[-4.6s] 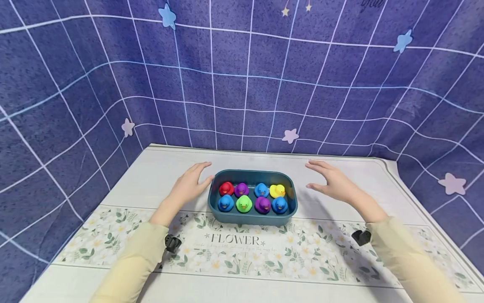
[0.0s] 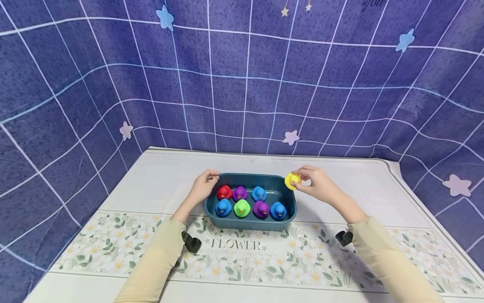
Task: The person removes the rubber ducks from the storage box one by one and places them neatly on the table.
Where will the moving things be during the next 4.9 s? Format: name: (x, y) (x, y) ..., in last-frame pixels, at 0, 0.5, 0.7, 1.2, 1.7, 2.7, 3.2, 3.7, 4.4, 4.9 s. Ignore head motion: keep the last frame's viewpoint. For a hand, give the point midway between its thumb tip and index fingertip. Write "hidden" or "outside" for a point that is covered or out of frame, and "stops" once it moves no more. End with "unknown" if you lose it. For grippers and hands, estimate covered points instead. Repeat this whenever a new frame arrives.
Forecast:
yellow rubber duck: (292, 181) (300, 184) (300, 187) (300, 193) stops
right hand: (287, 179) (294, 183) (295, 186) (294, 191) (294, 195) (291, 182) (276, 182) (260, 186) (254, 191) (254, 192)

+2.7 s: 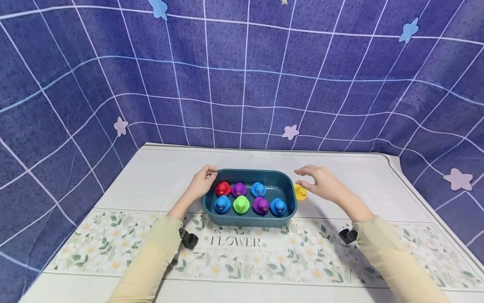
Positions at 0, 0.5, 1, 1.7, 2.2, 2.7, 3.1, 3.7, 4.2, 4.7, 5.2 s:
blue rubber duck: (258, 189) (258, 189) (258, 189) (258, 189) (258, 190) (259, 191) (259, 189) (265, 187) (274, 186) (286, 183) (293, 182)
right hand: (291, 178) (275, 179) (259, 183) (253, 187) (253, 189) (253, 190) (252, 188) (259, 186) (268, 184) (281, 181) (288, 181)

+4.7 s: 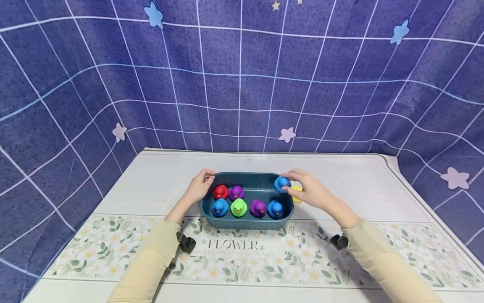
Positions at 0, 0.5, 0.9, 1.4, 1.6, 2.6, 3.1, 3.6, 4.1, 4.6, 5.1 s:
blue rubber duck: (282, 184) (288, 184) (295, 183) (303, 185) (306, 186) (311, 193) stops
right hand: (277, 183) (284, 182) (293, 182) (301, 184) (304, 185) (308, 191) (309, 193) (310, 193) (308, 187) (302, 181) (287, 180)

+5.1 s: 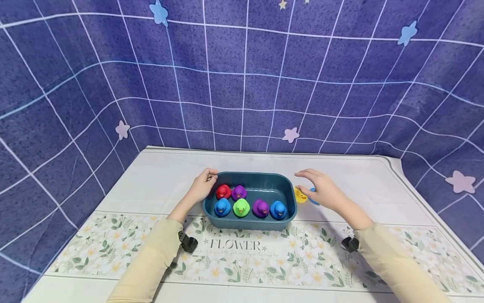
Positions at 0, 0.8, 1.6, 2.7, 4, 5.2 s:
purple rubber duck: (239, 192) (239, 192) (239, 192) (239, 192) (242, 193) (249, 188)
right hand: (291, 181) (264, 182) (242, 185) (233, 190) (236, 192) (243, 187)

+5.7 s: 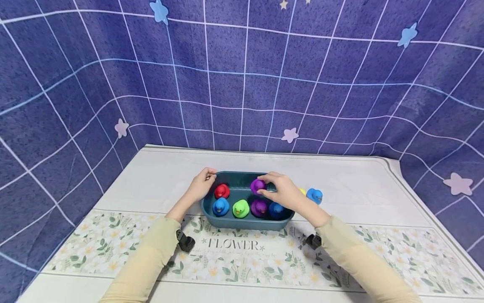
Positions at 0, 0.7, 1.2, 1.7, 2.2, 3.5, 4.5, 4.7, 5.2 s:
purple rubber duck: (258, 186) (270, 185) (281, 183) (289, 183) (295, 183) (314, 188) (325, 188) (328, 189) (329, 192)
right hand: (252, 186) (265, 185) (275, 182) (285, 181) (293, 182) (311, 186) (322, 186) (325, 187) (328, 190)

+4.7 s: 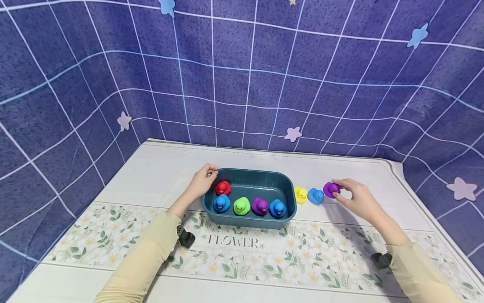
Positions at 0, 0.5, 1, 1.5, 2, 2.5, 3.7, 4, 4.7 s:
right hand: (328, 187) (330, 191) (331, 193) (331, 194) (332, 194) (333, 188) (297, 186) (289, 186) (274, 185)

